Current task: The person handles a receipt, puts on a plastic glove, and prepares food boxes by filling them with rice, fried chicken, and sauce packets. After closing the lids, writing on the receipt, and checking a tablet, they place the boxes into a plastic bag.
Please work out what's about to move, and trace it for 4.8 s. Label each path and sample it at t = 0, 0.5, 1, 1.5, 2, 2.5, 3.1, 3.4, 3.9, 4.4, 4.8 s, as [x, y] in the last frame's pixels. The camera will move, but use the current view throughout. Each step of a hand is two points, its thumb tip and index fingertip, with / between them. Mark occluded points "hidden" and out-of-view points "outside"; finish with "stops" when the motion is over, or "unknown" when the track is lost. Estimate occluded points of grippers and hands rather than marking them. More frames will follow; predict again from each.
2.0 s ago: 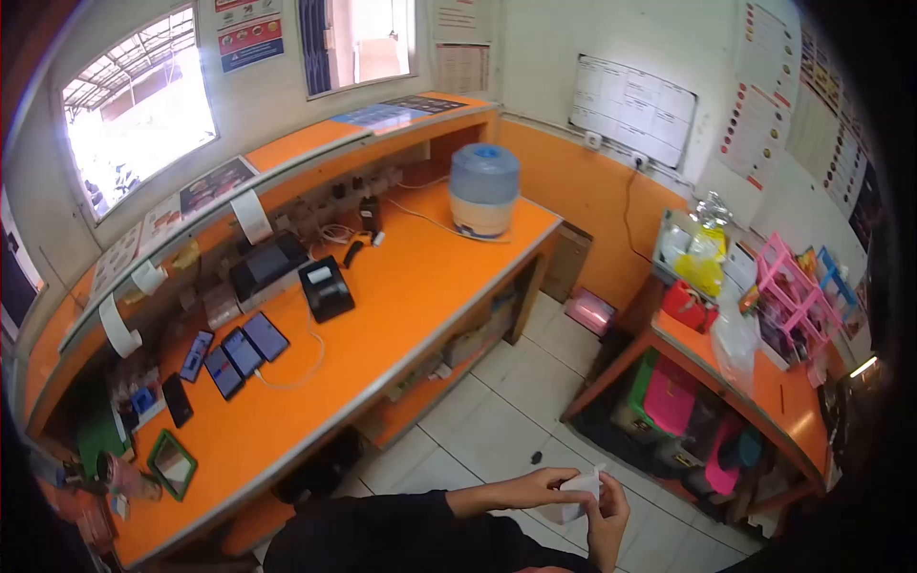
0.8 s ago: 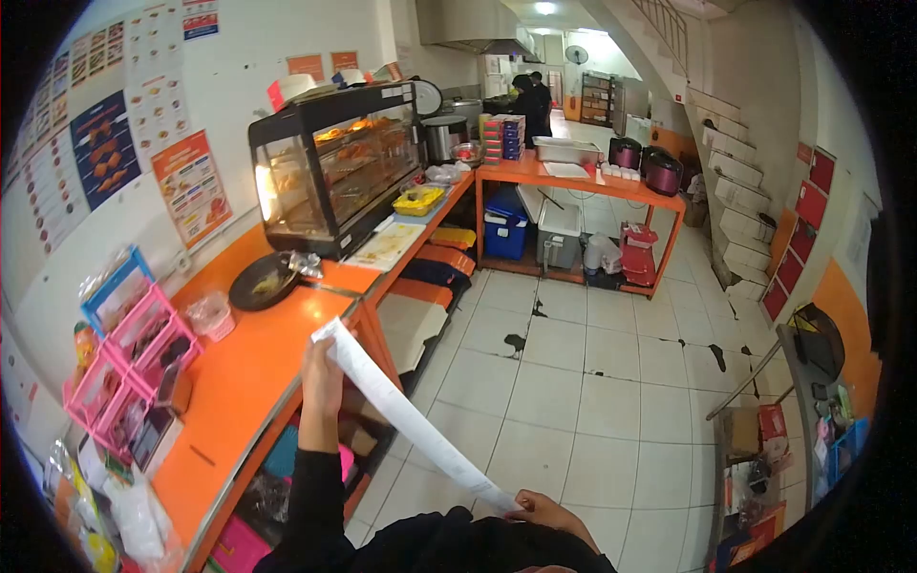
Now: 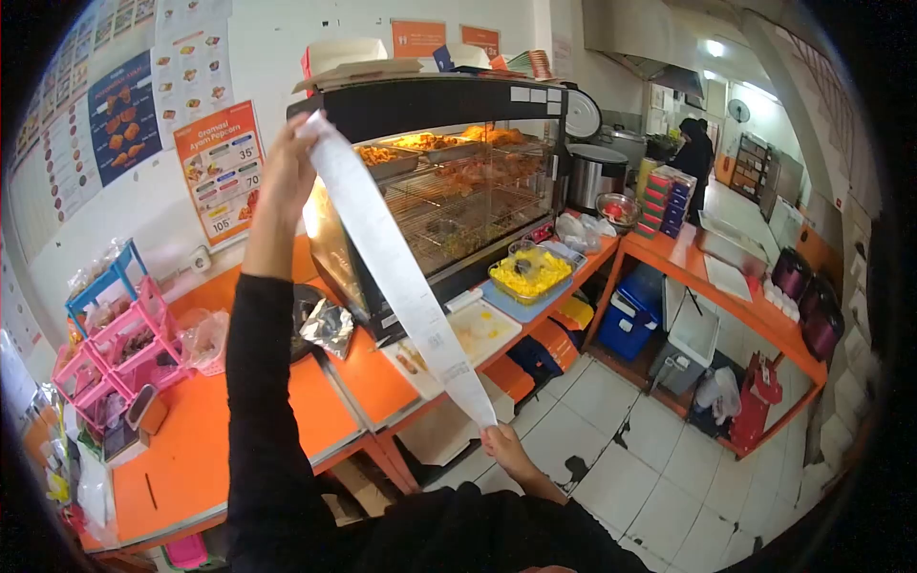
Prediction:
long white paper receipt: [401, 279] [367, 170] [385, 163] [388, 151] [401, 142] [401, 142] [401, 142] [401, 142] [410, 151] [409, 173] [405, 170]
left hand: [312, 131]/[316, 116] [379, 82]/[389, 69] [392, 82]/[393, 77] [390, 84]/[385, 76] [517, 205]/[506, 183] [498, 240]/[493, 230] [516, 266]/[518, 254] [442, 192]/[423, 173] [425, 182]/[414, 179] [445, 275]/[452, 272] [438, 299]/[444, 302]
right hand: [485, 431]/[480, 439] [504, 318]/[495, 315] [517, 240]/[520, 233] [524, 255]/[529, 255] [529, 205]/[512, 207] [496, 230]/[481, 217] [514, 189]/[482, 184] [452, 99]/[440, 82] [402, 81]/[392, 77] stops

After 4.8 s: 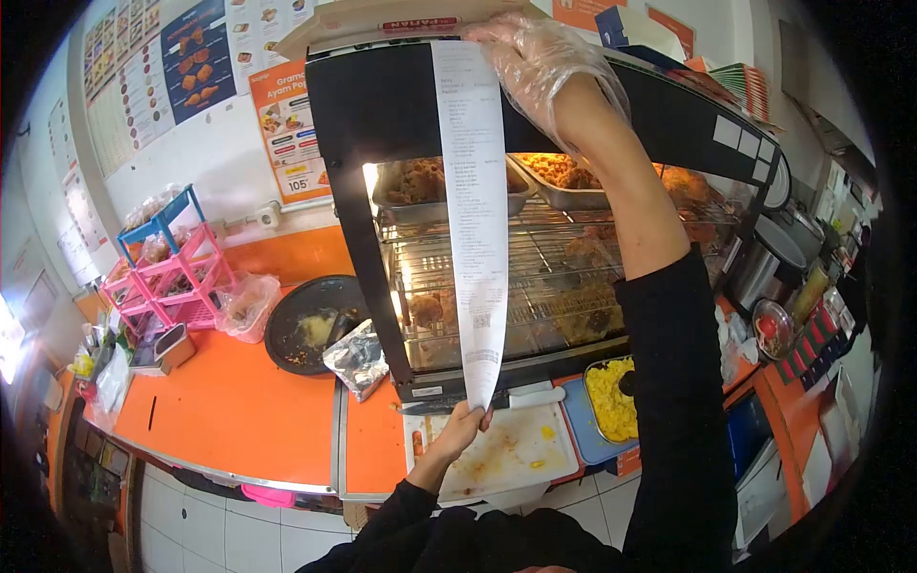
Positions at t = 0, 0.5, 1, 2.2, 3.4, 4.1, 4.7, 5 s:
long white paper receipt: [477, 229] [483, 227] [458, 245] stops
left hand: [482, 411]/[488, 420] [478, 407]/[487, 396] [561, 473]/[565, 474] [856, 337]/[855, 336] [845, 293]/[832, 287] [819, 293]/[812, 310] [809, 316]/[806, 330] [810, 306]/[810, 321]
right hand: [489, 44]/[487, 31] [490, 39]/[489, 30] [732, 338]/[744, 287] [847, 411]/[845, 408] [851, 339]/[849, 341] [840, 303]/[840, 303] [832, 292]/[832, 303] [828, 292]/[828, 303]

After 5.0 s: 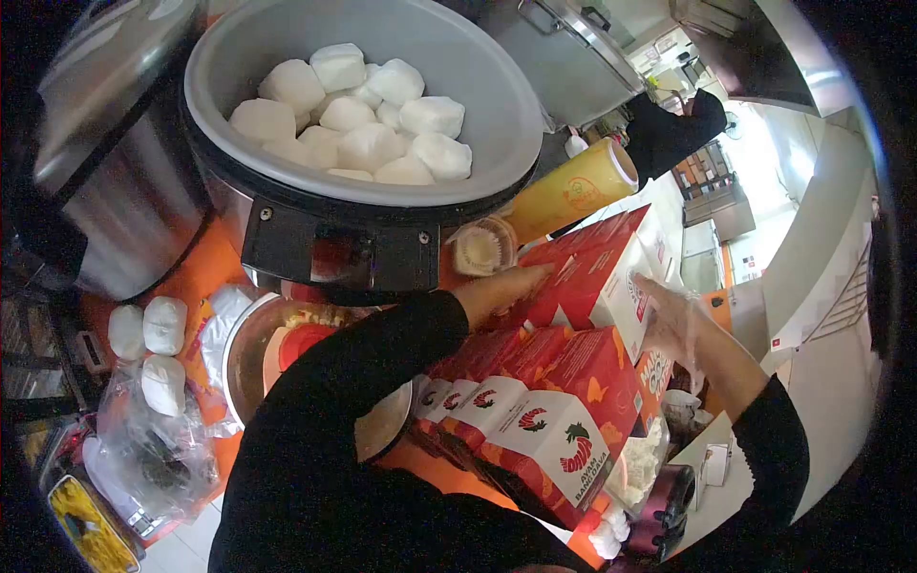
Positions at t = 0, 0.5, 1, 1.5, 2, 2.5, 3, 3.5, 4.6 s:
red and white food box: [616, 284] [602, 272] [608, 274] [605, 269] [643, 209] [861, 341] hidden hidden hidden
red and white food box: [576, 282] [550, 284] [540, 281] [531, 282] [573, 249] [724, 369] hidden hidden hidden
red and white food box: hidden hidden hidden hidden [561, 279] [646, 446] hidden hidden hidden
left hand: [554, 267]/[550, 292] [558, 252]/[571, 271] [549, 235]/[552, 261] [558, 240]/[551, 256] [590, 179]/[552, 187] unknown
right hand: [634, 278]/[621, 288] [632, 255]/[610, 255] [623, 276]/[636, 263] [622, 256]/[598, 269] [678, 192]/[645, 204] unknown

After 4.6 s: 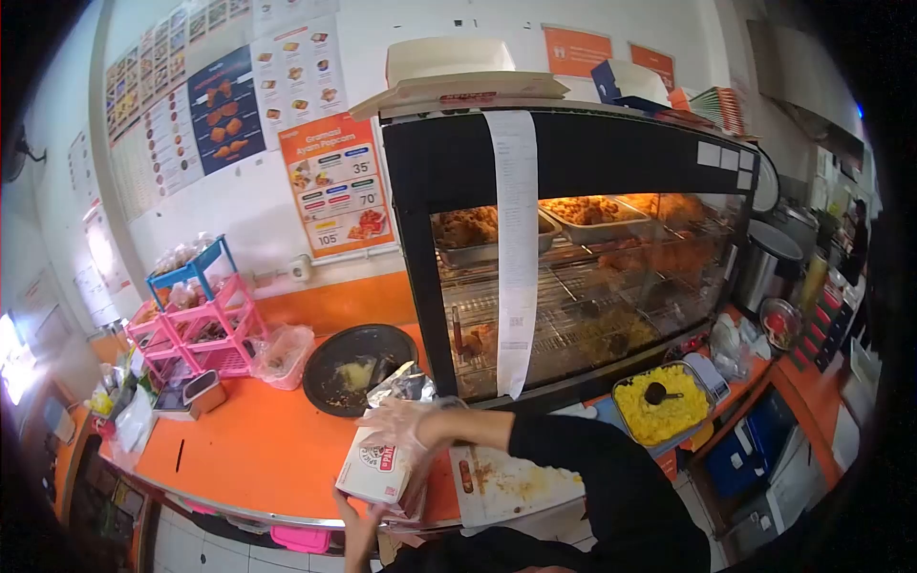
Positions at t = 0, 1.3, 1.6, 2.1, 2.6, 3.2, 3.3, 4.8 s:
red and white food box: [378, 458] [385, 447] [391, 450] [390, 450] [387, 452] [381, 443] [381, 447] [410, 448]
left hand: [384, 501]/[343, 476] [397, 489]/[337, 457] [385, 483]/[343, 464] [403, 466]/[395, 439] [388, 478]/[366, 454] [390, 480]/[365, 466] [385, 479]/[363, 465] [406, 453]/[385, 462]
right hand: [419, 474]/[359, 440] [376, 407]/[369, 396] [385, 404]/[367, 381] [424, 463]/[422, 461] [383, 464]/[373, 448] [379, 442]/[373, 436] [382, 456]/[380, 451] [696, 260]/[704, 249]

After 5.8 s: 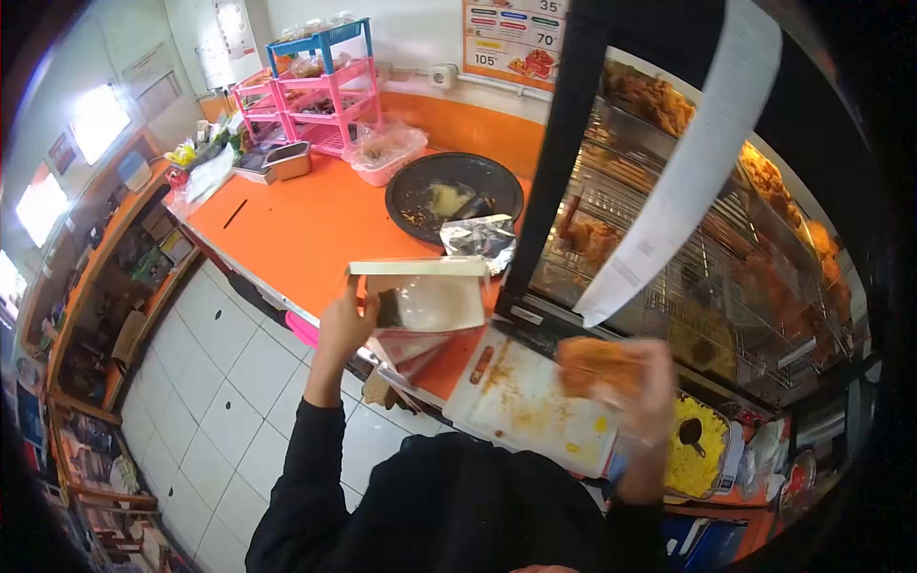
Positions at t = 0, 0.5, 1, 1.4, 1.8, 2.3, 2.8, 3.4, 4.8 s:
red and white food box: [421, 297] [425, 300] [364, 255] [310, 248] [306, 247] [306, 230] [304, 198] [298, 189] [301, 196]
red and white food box: [415, 345] [415, 345] [415, 345] [415, 345] [415, 345] [415, 345] [415, 345] [415, 345] [364, 267]
red and white food box: [415, 367] [415, 367] [415, 367] hidden hidden hidden hidden hidden [403, 318]
fried chicken piece: [599, 367] [460, 313] [404, 266] [327, 251] [313, 195] stops
left hand: [373, 297]/[357, 267] [370, 306]/[370, 298] [314, 258]/[316, 251] [275, 251]/[272, 222] [274, 245]/[276, 231] [279, 228]/[285, 198] [278, 206]/[280, 177] [274, 194]/[272, 178] [353, 298]/[353, 235]
right hand: [592, 386]/[624, 350] [463, 314]/[478, 303] [424, 259]/[427, 251] [343, 132]/[348, 131] [364, 126]/[377, 124] [373, 136]/[382, 134] [385, 141]/[388, 137] [279, 170]/[281, 176] [412, 322]/[411, 306]

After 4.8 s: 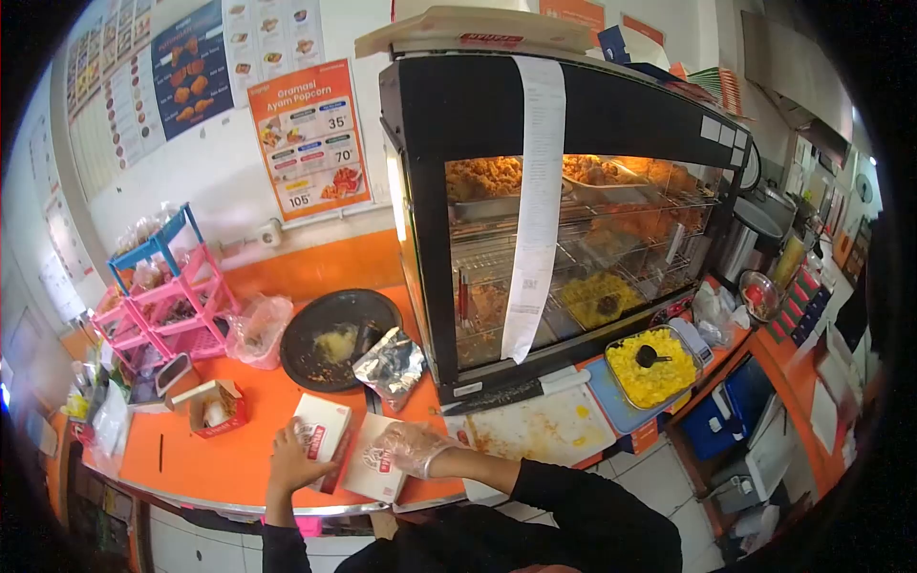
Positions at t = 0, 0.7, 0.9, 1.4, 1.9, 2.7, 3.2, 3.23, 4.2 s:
red and white food box: [378, 458] [371, 471] [367, 470] [356, 470] [350, 479] [337, 457] [345, 460] [352, 456] [606, 343]
left hand: [334, 470]/[294, 420] [316, 464]/[297, 423] [313, 450]/[297, 419] [319, 456]/[306, 424] [289, 414]/[296, 406] [357, 498]/[306, 457] [353, 474]/[317, 451] [358, 469]/[322, 447] [582, 373]/[583, 365]
right hand: [395, 455]/[384, 445] [400, 474]/[357, 448] [398, 489]/[356, 450] [386, 490]/[347, 443] [382, 496]/[338, 449] [345, 446]/[344, 435] [338, 429]/[331, 395] [345, 434]/[336, 401] [672, 218]/[678, 199]

